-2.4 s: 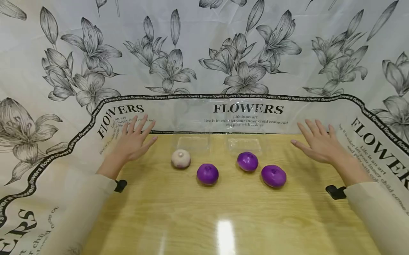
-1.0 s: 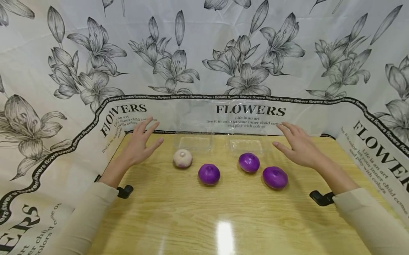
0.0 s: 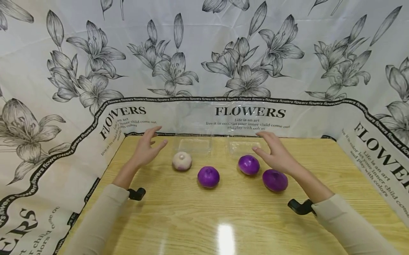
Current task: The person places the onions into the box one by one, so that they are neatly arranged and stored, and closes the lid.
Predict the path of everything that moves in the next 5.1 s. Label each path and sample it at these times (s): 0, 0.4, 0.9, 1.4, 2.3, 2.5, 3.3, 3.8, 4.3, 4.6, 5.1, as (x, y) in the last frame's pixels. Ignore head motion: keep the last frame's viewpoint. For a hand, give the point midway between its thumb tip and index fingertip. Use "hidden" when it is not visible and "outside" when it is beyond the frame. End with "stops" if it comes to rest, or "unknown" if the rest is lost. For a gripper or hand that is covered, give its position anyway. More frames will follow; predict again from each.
purple onion: (208, 177) (208, 177) (208, 177) (208, 177) (208, 177) (208, 176) (207, 156) (202, 146) (197, 141) (194, 140) (190, 139)
left hand: (172, 134) (172, 136) (176, 140) (177, 142) (180, 143) stops
right hand: (260, 140) (249, 145) (238, 151) (222, 163) (212, 175) (211, 175) (211, 155) (206, 145) (202, 138) (199, 138) (194, 140)

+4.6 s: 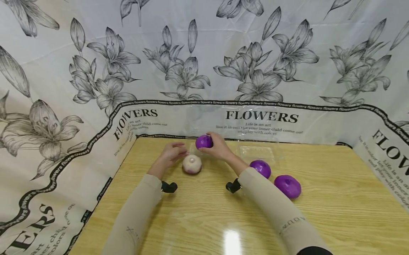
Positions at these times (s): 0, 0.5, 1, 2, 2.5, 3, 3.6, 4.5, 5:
right hand: (210, 141) (204, 143) (202, 145) (209, 146) (209, 150) (204, 161) (198, 166) (195, 165) (200, 165)

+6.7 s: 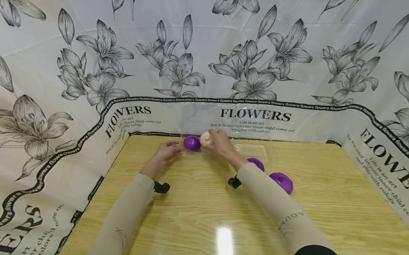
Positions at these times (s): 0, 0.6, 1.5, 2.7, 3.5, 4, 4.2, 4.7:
right hand: (213, 139) (213, 140) (225, 116) (224, 115) (224, 123) (225, 131) (225, 134) (226, 141)

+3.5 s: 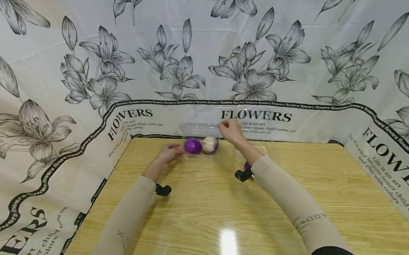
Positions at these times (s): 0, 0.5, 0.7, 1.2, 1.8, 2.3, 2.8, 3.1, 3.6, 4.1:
right hand: (225, 125) (226, 132) (226, 135) (227, 142) (227, 148) (225, 151) (225, 151) (225, 151) stops

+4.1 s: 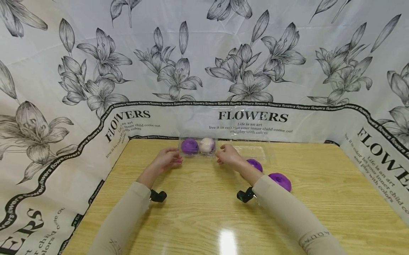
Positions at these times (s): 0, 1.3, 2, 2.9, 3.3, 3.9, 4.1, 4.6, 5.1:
left hand: (185, 151) (180, 152) (198, 150) (221, 150) (233, 151) (237, 152) (238, 153) (241, 154) (242, 154)
right hand: (225, 150) (241, 152) (263, 156) (278, 170) (281, 176) (279, 181) (278, 181) (279, 182) (280, 175)

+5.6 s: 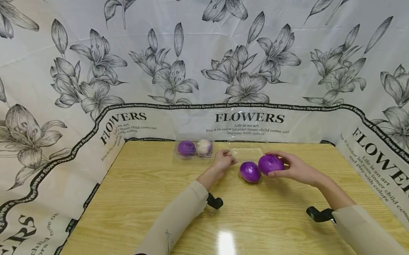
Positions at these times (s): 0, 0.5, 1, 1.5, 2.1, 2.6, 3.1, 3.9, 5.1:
large purple onion: (271, 165) (261, 152) (253, 148) (248, 146) (242, 147) (241, 150) stops
right hand: (272, 163) (263, 150) (256, 145) (251, 143) (246, 145) (245, 148) (245, 150) (256, 147) (265, 158)

